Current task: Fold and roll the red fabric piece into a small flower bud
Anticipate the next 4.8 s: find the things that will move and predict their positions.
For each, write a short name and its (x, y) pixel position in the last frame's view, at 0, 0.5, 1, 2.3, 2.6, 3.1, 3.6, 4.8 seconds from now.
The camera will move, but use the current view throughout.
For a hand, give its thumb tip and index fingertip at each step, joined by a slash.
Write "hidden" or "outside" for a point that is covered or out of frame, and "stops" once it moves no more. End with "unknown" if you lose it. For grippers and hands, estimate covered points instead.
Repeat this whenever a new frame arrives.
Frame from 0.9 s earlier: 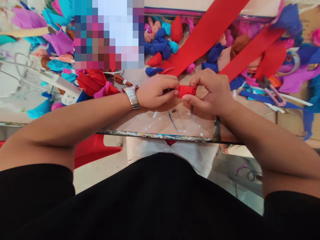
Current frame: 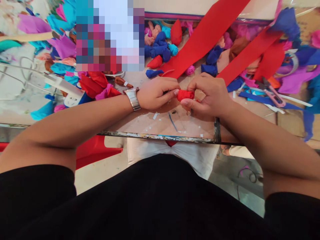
rolled red fabric bud: (186, 95) (183, 97) (183, 97) (182, 99) stops
left hand: (181, 93)/(177, 99) (181, 94)/(176, 100) (179, 98)/(172, 101) (182, 99)/(173, 102) (183, 101)/(177, 100) (180, 101)/(176, 98) stops
right hand: (180, 105)/(187, 96) (179, 107)/(185, 99) (178, 109)/(185, 98) (176, 110)/(186, 100) (177, 111)/(185, 102) stops

